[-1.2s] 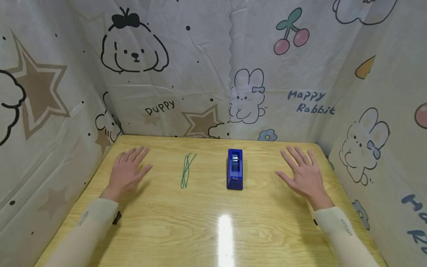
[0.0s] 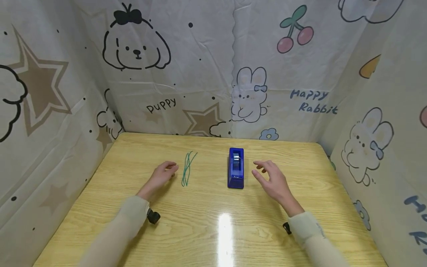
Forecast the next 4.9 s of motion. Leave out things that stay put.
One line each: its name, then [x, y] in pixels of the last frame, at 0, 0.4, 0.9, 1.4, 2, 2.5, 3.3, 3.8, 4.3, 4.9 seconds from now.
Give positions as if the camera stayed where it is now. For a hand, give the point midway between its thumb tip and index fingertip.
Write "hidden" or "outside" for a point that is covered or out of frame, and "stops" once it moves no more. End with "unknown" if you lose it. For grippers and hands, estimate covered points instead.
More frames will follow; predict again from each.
bundle of green wire: [187, 168] [187, 168] [188, 168] [190, 167] [194, 164] [195, 164] [198, 166] [198, 166] [201, 169] [197, 172]
left hand: [178, 163] [183, 164] [191, 167] [190, 166] [190, 170] [192, 169] [192, 171] [194, 169] [196, 170] [190, 177]

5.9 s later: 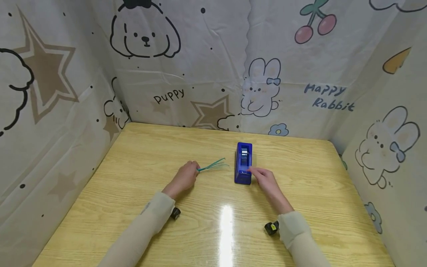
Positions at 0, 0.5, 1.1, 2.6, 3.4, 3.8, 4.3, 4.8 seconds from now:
bundle of green wire: [208, 167] [207, 162] [205, 163] [208, 164] [218, 165] [217, 165] [230, 164] [233, 164]
left hand: [199, 171] [199, 169] [201, 169] [208, 171] [217, 172] [217, 172] [229, 172] [235, 172]

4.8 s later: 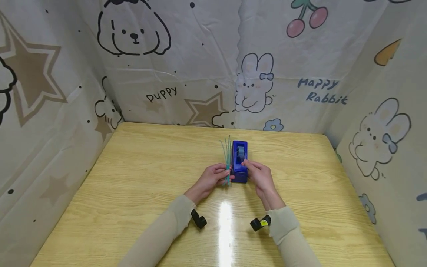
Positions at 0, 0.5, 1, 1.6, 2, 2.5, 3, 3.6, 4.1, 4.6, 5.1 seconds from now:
bundle of green wire: [228, 161] [228, 161] [227, 160] [226, 160] [227, 159] [221, 157] [220, 157] [220, 157] [219, 157] [209, 153] [212, 153]
blue tape dispenser: [240, 161] [240, 161] [238, 160] [239, 159] [239, 159] [232, 154] stops
left hand: [230, 169] [229, 169] [228, 168] [228, 167] [229, 167] [225, 164] [223, 164] [225, 164] [221, 163] [213, 159] [223, 161]
right hand: [243, 161] [242, 162] [242, 164] [240, 165] [244, 168] [241, 164] [232, 166] [231, 167] [234, 169] stops

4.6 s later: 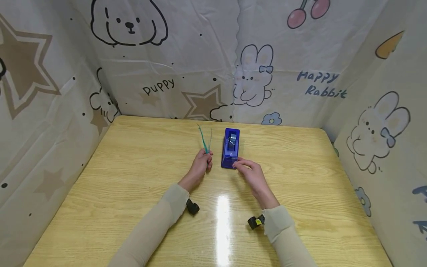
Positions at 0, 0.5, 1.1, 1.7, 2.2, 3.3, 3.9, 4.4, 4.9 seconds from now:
bundle of green wire: [207, 148] [210, 147] [216, 148] stops
strip of clear tape: hidden hidden hidden hidden hidden [232, 170] [232, 173] [232, 176] [233, 180]
left hand: [211, 154] [221, 155] [227, 154] stops
right hand: [233, 163] [235, 164] [234, 165] [228, 163] [230, 166] [230, 178] [231, 182] [230, 188] [229, 195]

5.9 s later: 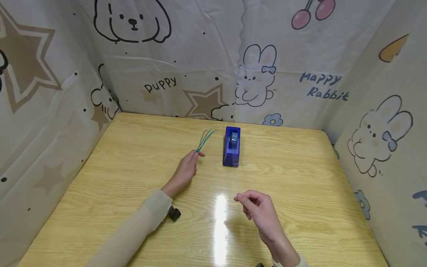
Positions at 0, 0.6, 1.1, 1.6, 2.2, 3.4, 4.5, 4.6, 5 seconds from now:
bundle of green wire: [201, 146] [199, 153] [204, 160] [203, 163] [211, 175] [210, 177] [235, 183] stops
strip of clear tape: [236, 184] [237, 183] [237, 181] [237, 179] [236, 177] [235, 175] hidden hidden hidden
left hand: [201, 154] [193, 160] [196, 165] [194, 169] [204, 177] [203, 181] [224, 185] stops
right hand: [235, 196] [236, 195] [237, 192] [236, 189] [236, 186] [233, 184] [231, 190] [231, 191] [229, 195]

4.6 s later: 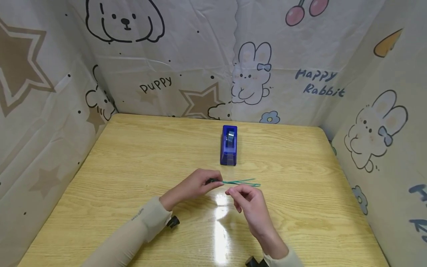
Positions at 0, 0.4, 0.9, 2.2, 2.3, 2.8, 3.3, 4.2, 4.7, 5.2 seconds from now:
bundle of green wire: [233, 182] [232, 184] [233, 186] [234, 189] stops
left hand: [222, 184] [221, 186] [221, 188] [222, 190] [222, 190] stops

